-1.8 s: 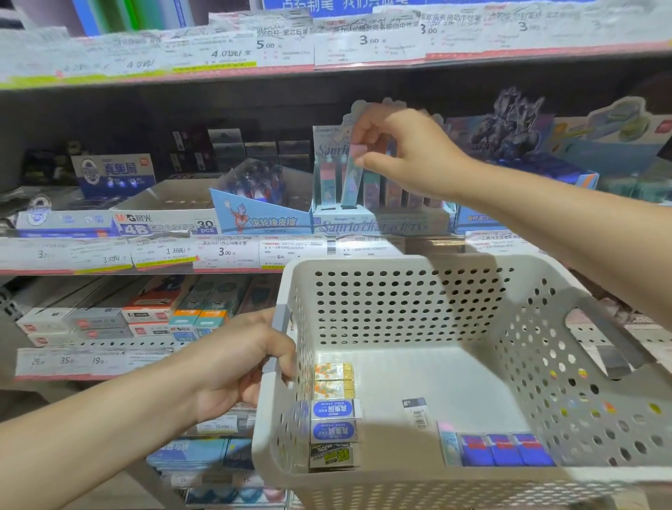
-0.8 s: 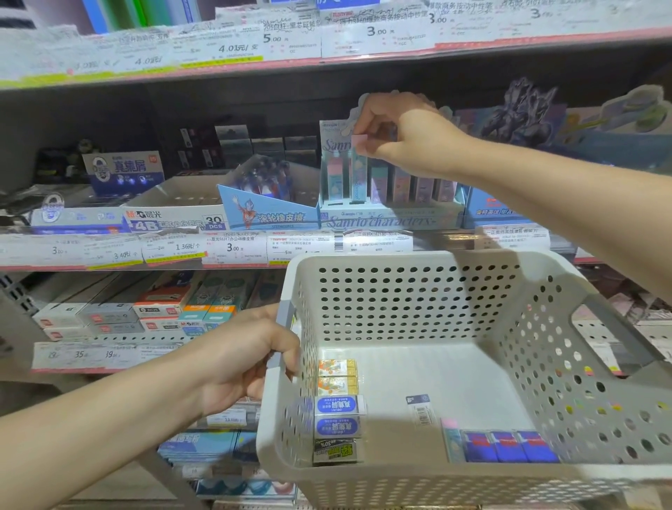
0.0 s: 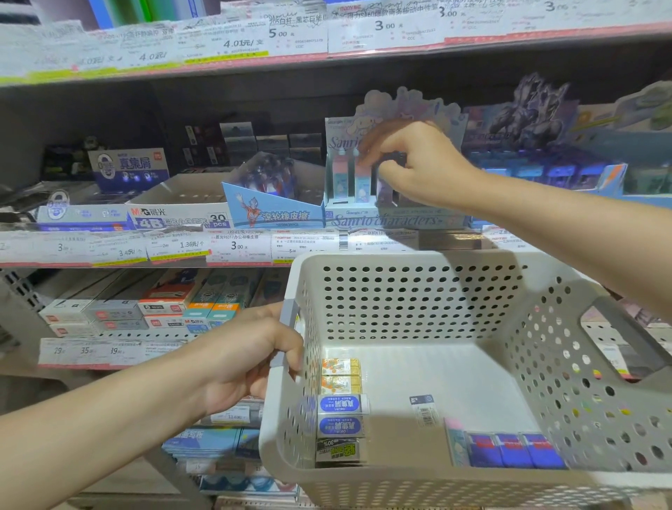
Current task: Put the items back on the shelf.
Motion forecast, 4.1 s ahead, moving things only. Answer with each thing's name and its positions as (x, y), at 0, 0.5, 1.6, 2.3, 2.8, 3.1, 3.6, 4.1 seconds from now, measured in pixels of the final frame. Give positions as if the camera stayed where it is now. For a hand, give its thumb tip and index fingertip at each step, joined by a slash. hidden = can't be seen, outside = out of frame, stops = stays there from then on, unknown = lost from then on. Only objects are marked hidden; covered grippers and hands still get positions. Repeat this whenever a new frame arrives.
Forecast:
white perforated plastic basket: (458, 375) (455, 377) (456, 375) (436, 379) (403, 381) (384, 384) (362, 379) (368, 371)
pink and teal stick eraser: (457, 442) (457, 442) (446, 444) (336, 169) (332, 170) (332, 178) (335, 179) (338, 178)
left hand: (294, 377)/(331, 341) (290, 375)/(326, 337) (297, 377)/(331, 338) (274, 388)/(316, 347) (240, 392)/(283, 353) (221, 390)/(260, 356) (191, 379)/(240, 343) (196, 376)/(237, 338)
right hand: (385, 159)/(367, 168) (402, 253)/(393, 267) (427, 435)/(422, 419) (338, 151)/(337, 137) (341, 151)/(329, 144) (346, 151)/(341, 159) (359, 150)/(363, 159) (368, 153)/(359, 158)

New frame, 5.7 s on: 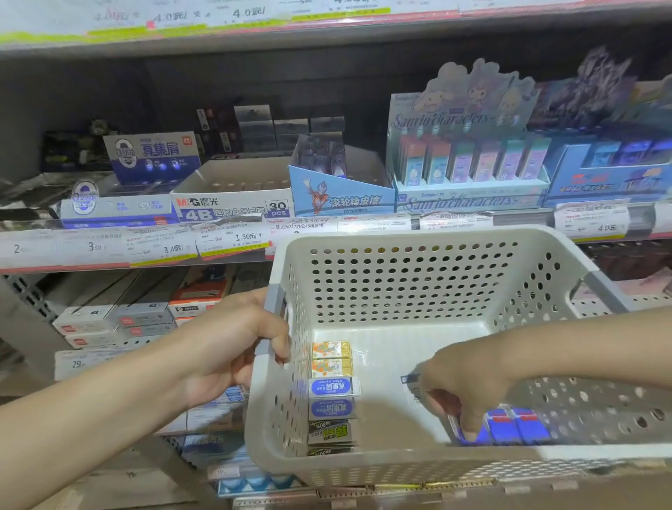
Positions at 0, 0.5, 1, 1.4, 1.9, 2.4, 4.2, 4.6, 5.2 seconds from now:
blue roller eraser: hidden (426, 328) (373, 147) (360, 168) stops
blue roller eraser: (503, 427) (503, 427) (503, 427) (503, 427) (503, 427) (503, 427) hidden (451, 369) (388, 154)

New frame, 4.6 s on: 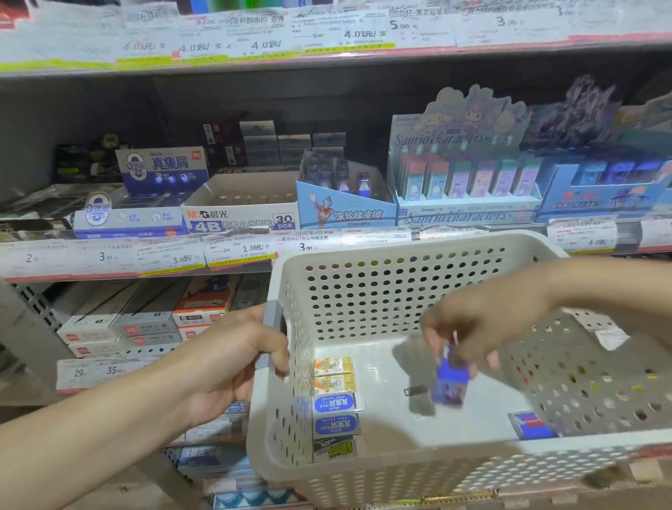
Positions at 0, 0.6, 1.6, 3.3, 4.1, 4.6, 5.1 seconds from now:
blue roller eraser: (450, 379) (391, 170) (383, 183) stops
blue roller eraser: (531, 426) (531, 426) (531, 426) (473, 375) (363, 150) (361, 168) (361, 170)
right hand: (456, 371)/(446, 371) (383, 189)/(384, 171) (372, 187)/(375, 182) (478, 368)/(474, 370) (358, 160)/(357, 146) (352, 167)/(349, 166) (360, 163)/(354, 164)

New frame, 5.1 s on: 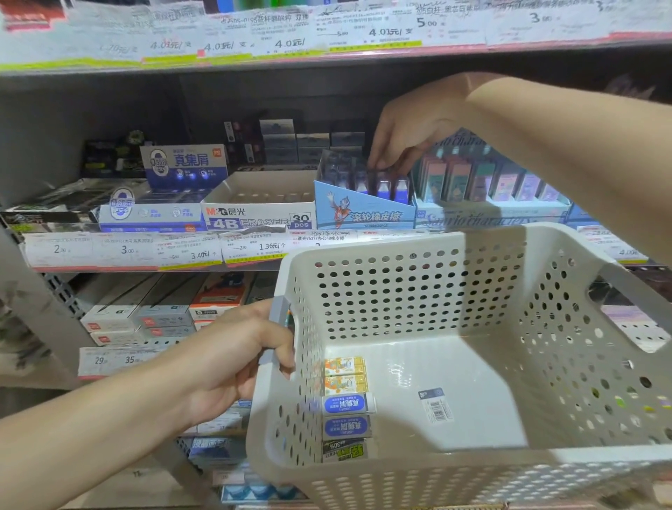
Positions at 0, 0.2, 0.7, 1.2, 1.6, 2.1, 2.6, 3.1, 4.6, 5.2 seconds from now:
white perforated plastic basket: (462, 359) (462, 359) (454, 360) (407, 372) (388, 403) (412, 414) (394, 437) (264, 439) (209, 389) (208, 372)
yellow and white wrapped erasers: (344, 374) (344, 374) (344, 374) (344, 374) (344, 374) (289, 413) (273, 431) (187, 433) (131, 235) (235, 185)
left hand: (287, 374)/(324, 339) (288, 374)/(325, 338) (279, 374)/(318, 338) (242, 369)/(284, 334) (226, 392)/(268, 356) (228, 423)/(264, 383) (209, 449)/(242, 411) (109, 443)/(139, 401) (31, 414)/(102, 363) (32, 395)/(102, 352)
right hand: (380, 163)/(373, 164) (379, 166)/(373, 165) (380, 140)/(366, 139) (334, 334)/(341, 338) (290, 392)/(298, 367) (294, 413)/(299, 375) (283, 420)/(280, 383) (231, 430)/(241, 403) (175, 255)/(184, 232) (250, 196)/(246, 182)

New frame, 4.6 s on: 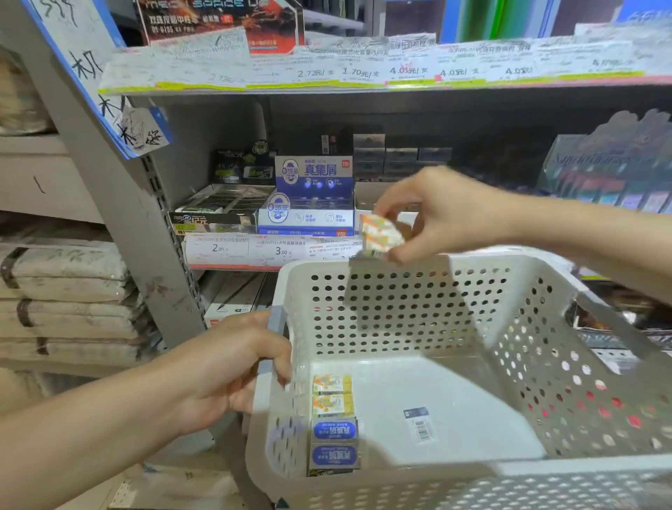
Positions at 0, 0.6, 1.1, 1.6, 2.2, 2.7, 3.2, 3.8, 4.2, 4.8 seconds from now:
white perforated plastic basket: (452, 381) (445, 365) (444, 363) (442, 362) (444, 367) (444, 367) (447, 369) (454, 383) (455, 377) (452, 377)
yellow and white wrapped erasers: (381, 237) (379, 195) (380, 199) (374, 200) hidden hidden hidden hidden hidden hidden
yellow and white wrapped erasers: (332, 394) (332, 394) (332, 394) (332, 394) (332, 394) (332, 394) (332, 394) (336, 396) (336, 389) (354, 288)
left hand: (288, 396)/(326, 353) (287, 379)/(327, 343) (290, 373)/(325, 341) (288, 371)/(322, 339) (289, 371)/(326, 339) (296, 365)/(333, 332) (303, 359)/(337, 326) (300, 377)/(332, 355) (296, 374)/(333, 341) (297, 379)/(326, 346)
right hand: (385, 256)/(374, 237) (381, 206)/(370, 192) (382, 193)/(385, 181) (374, 209)/(375, 200) (363, 198)/(367, 197) (360, 297)/(370, 307) (335, 393)/(337, 364) (349, 409)/(348, 385) (349, 401)/(348, 379) (360, 307)/(339, 277)

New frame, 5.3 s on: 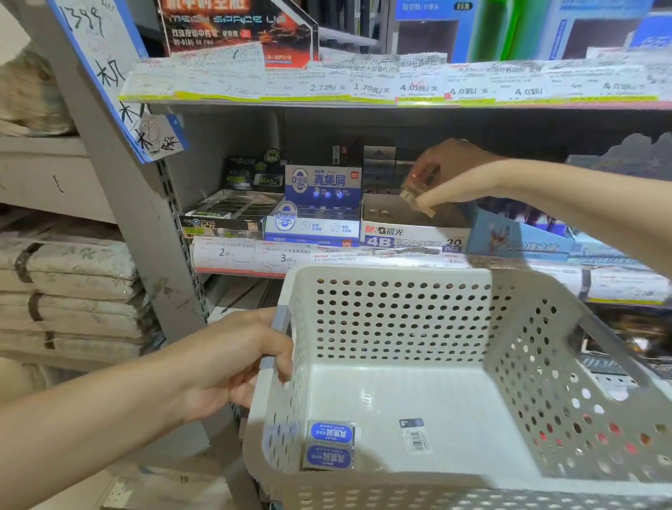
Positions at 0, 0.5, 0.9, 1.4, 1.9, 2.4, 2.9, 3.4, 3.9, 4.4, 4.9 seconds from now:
white perforated plastic basket: (445, 390) (447, 386) (451, 384) (448, 382) (450, 383) (453, 386) (457, 391) (443, 393) (317, 391) (304, 382) (300, 350)
yellow and white wrapped erasers: (417, 197) (412, 205) (409, 211) (408, 211) (409, 214) hidden hidden hidden hidden hidden hidden
blue and white wrapped erasers: (330, 445) (330, 445) (330, 445) (330, 445) (330, 445) (330, 445) (330, 445) (330, 445) (243, 422) (226, 385) (321, 188)
left hand: (279, 396)/(319, 366) (289, 381)/(330, 351) (294, 376)/(334, 344) (295, 375)/(334, 342) (295, 374)/(335, 340) (299, 374)/(333, 344) (305, 384)/(338, 347) (287, 384)/(326, 348) (179, 358)/(226, 325) (174, 341)/(224, 312) (161, 332)/(221, 304)

